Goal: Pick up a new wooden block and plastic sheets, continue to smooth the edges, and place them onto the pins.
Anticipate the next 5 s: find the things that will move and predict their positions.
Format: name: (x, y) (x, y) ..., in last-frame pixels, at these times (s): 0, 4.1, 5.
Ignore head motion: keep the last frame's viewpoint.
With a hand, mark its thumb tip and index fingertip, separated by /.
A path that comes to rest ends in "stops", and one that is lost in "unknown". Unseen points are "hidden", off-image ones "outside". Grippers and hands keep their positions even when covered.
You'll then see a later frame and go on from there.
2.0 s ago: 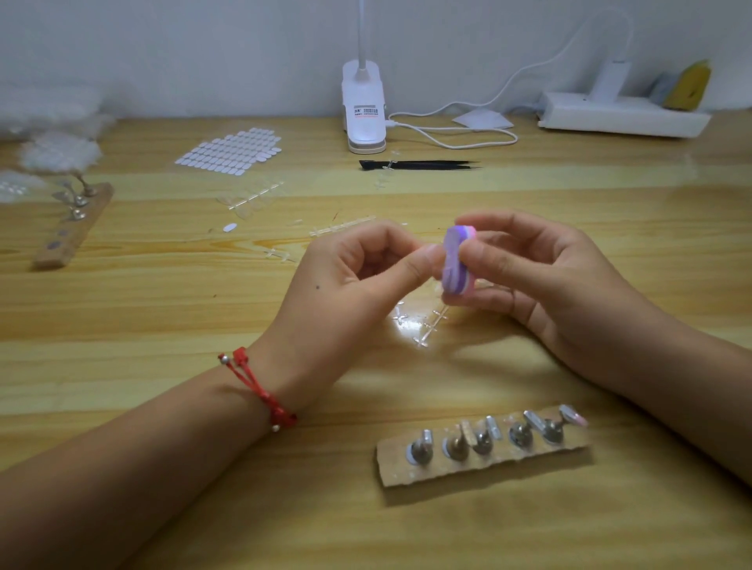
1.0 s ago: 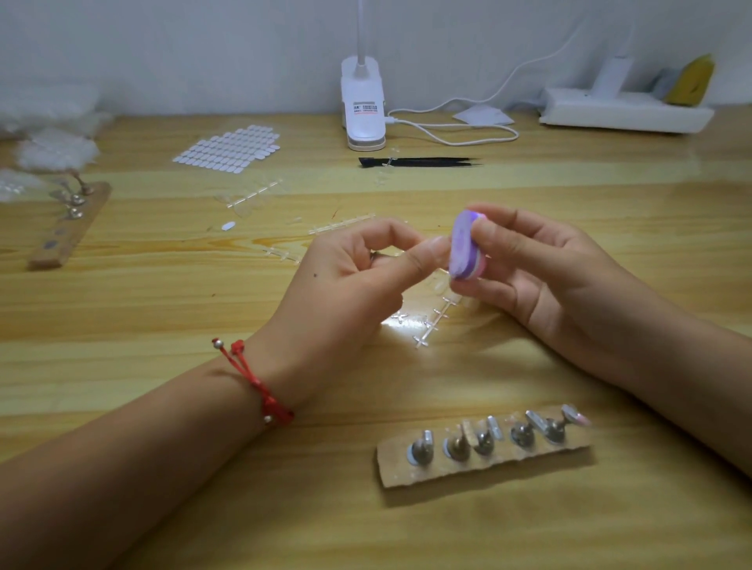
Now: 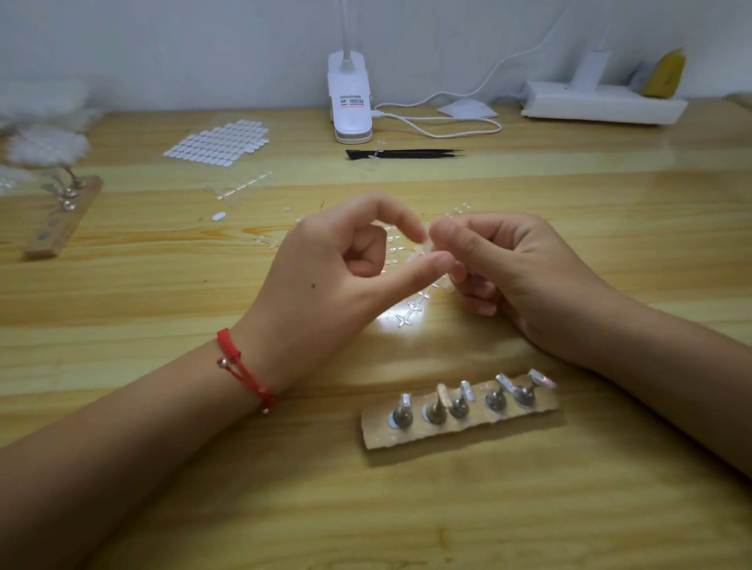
purple nail buffer block: hidden (564, 181) (515, 216)
cardboard strip with five metal pins: (461, 410) (426, 453) (430, 417)
wide clear nail tip: (428, 247) (369, 371) (356, 405)
left hand: (455, 253)/(426, 247) (376, 452)/(370, 395) (422, 258)/(408, 237)
right hand: (429, 225)/(438, 270) (546, 135)/(532, 144) (454, 255)/(447, 211)

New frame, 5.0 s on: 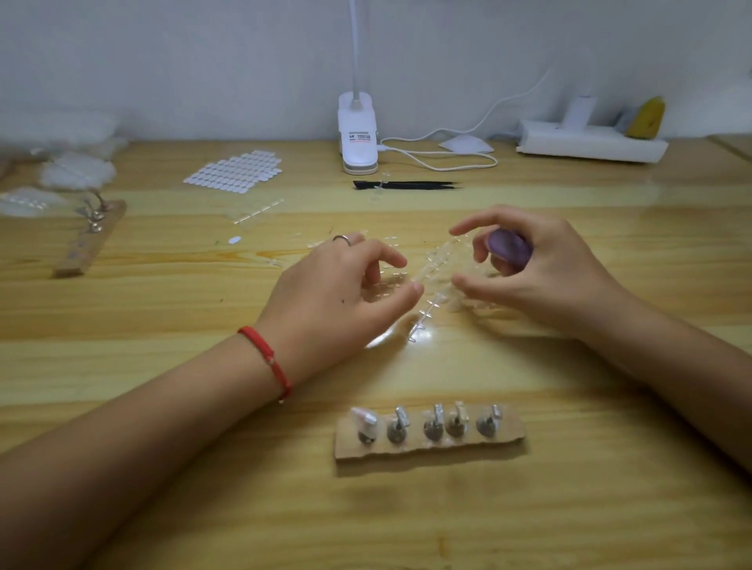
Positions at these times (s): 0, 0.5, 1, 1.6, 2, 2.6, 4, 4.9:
purple nail buffer block: (509, 247) (487, 237) (489, 249) (497, 250) (473, 263) (432, 263) (434, 258) (424, 286)
clear plastic sprue of nail tips: (435, 268) (427, 237) (438, 239) (455, 289) (455, 289) hidden hidden hidden
left hand: (424, 284)/(411, 264) (437, 273)/(430, 283) (423, 264)/(422, 272) (425, 267)/(417, 276) (425, 260)/(422, 295) (409, 247)/(409, 282) (426, 270)/(417, 302) (415, 254)/(409, 286)
right hand: (453, 281)/(446, 241) (453, 243)/(448, 212) (445, 267)/(440, 219) (438, 254)/(449, 222) (429, 261)/(425, 274) (444, 268)/(417, 235) (449, 260)/(421, 238) (430, 292)/(414, 263)

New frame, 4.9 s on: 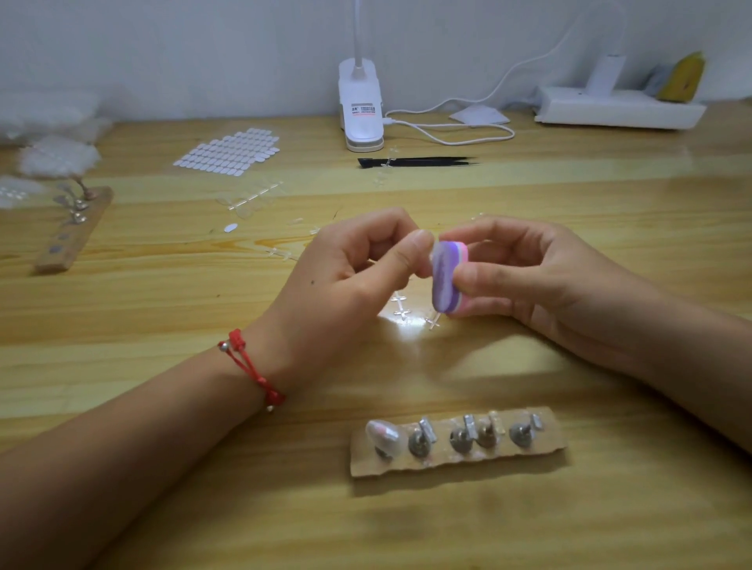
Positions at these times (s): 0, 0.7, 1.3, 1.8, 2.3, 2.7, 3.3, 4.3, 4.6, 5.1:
purple nail buffer block: (448, 276) (451, 282) (448, 288) (458, 246) (459, 246) (450, 264) (511, 271) (530, 296) stops
clear nail tip: (436, 251) (445, 256) (437, 259) (444, 256) (450, 258) (442, 250) (454, 249) (439, 287) (431, 419) (426, 426)
left hand: (435, 239)/(430, 277) (442, 248)/(433, 288) (436, 244)/(424, 287) (439, 254)/(420, 295) (443, 255)/(429, 296) (439, 248)/(425, 291) (447, 240)/(453, 284) (482, 335)/(459, 274) (473, 490)/(438, 414) (464, 477)/(428, 415)
right hand: (455, 284)/(436, 250) (462, 294)/(451, 256) (452, 301)/(452, 260) (475, 252)/(451, 228) (472, 253)/(454, 227) (460, 264)/(442, 234) (476, 250)/(456, 246) (471, 247)/(448, 261) (460, 251)/(450, 266) (465, 252)/(453, 265)

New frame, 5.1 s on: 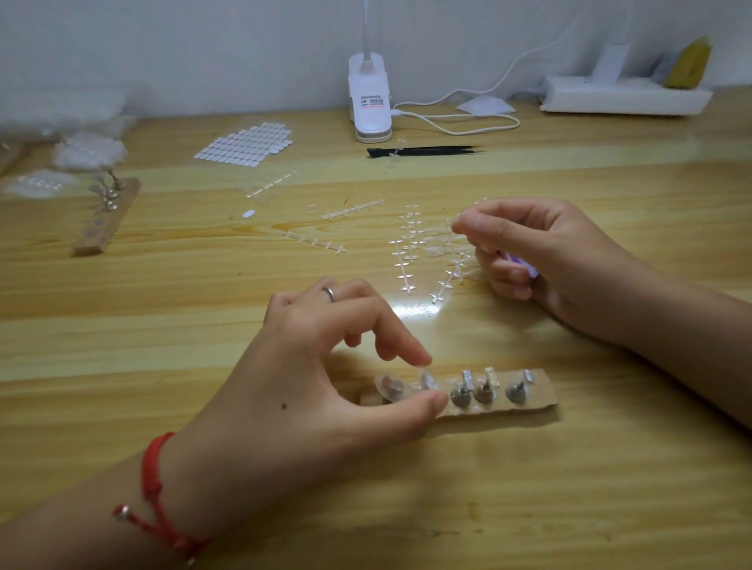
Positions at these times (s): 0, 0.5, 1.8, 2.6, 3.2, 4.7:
purple nail buffer block: (522, 264) (555, 225) (557, 238) (544, 247) (532, 257) (450, 238)
clear plastic sprue of nail tips: (447, 248) (447, 248) (456, 189) (464, 201) (475, 222) (425, 277)
clear nail tip: hidden hidden hidden hidden (463, 227) (440, 225)
left hand: (460, 417)/(429, 369) (465, 427)/(443, 344) (453, 209)/(437, 208) (446, 210)/(441, 219) (470, 223)/(482, 237) (433, 215)/(433, 236)
right hand: (464, 227)/(454, 240) (500, 176)/(493, 192) (501, 162)/(485, 191) (479, 218)/(469, 223) (481, 233)/(460, 250) (466, 237)/(434, 208)

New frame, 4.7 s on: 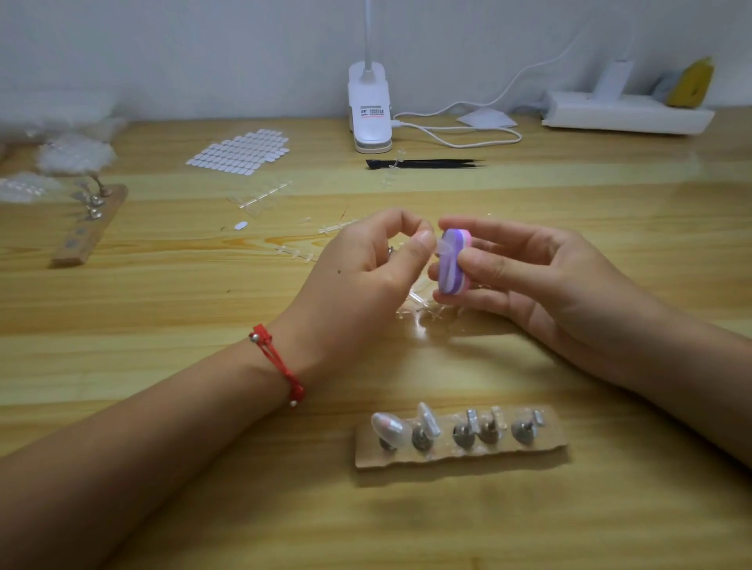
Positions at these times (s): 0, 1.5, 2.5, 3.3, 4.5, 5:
purple nail buffer block: (454, 261) (457, 261) (460, 257) (460, 258) (458, 255) (501, 255)
clear nail tip: (443, 247) (445, 248) (451, 253) (446, 244) (446, 262) (454, 232)
left hand: (436, 237)/(436, 258) (432, 243)/(433, 266) (437, 243)/(435, 266) (435, 241)/(432, 262) (446, 251)/(437, 274) (445, 236)/(447, 249)
right hand: (471, 261)/(437, 228) (474, 252)/(438, 234) (475, 249)/(443, 230) (477, 249)/(446, 227) (473, 248)/(446, 228) (478, 228)/(453, 238)

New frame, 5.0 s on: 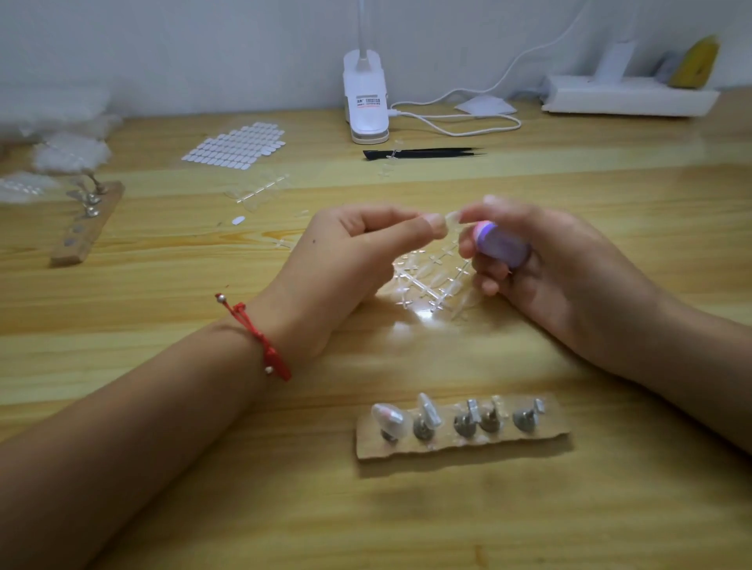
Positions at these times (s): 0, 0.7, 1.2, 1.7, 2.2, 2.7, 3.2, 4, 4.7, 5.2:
purple nail buffer block: (501, 243) (502, 264) (509, 256) (510, 257) (526, 233) (526, 235) (523, 235) (510, 241) (510, 236) (525, 227)
clear plastic sprue of nail tips: (425, 286) (425, 286) (425, 286) (425, 286) (425, 286) (431, 293) (427, 308) (441, 259) (480, 283) (454, 240)
clear nail tip: (452, 221) (460, 243) (472, 398) (471, 406) stops
left hand: (443, 225)/(445, 239) (485, 264)/(463, 234) (513, 455)/(481, 393) (508, 444)/(483, 392) (418, 298)/(396, 270) (425, 291)/(405, 271) (415, 284)/(402, 276) (448, 257)/(426, 224) (451, 261)/(407, 222) (419, 225)/(368, 205)
right hand: (476, 216)/(451, 227) (460, 244)/(464, 270) (470, 233)/(441, 249) (469, 238)/(444, 249) (493, 201)/(473, 208) (494, 202)/(472, 207) (494, 206)/(471, 208) (449, 262)/(435, 237) (462, 274)/(469, 254) (454, 239)/(462, 228)

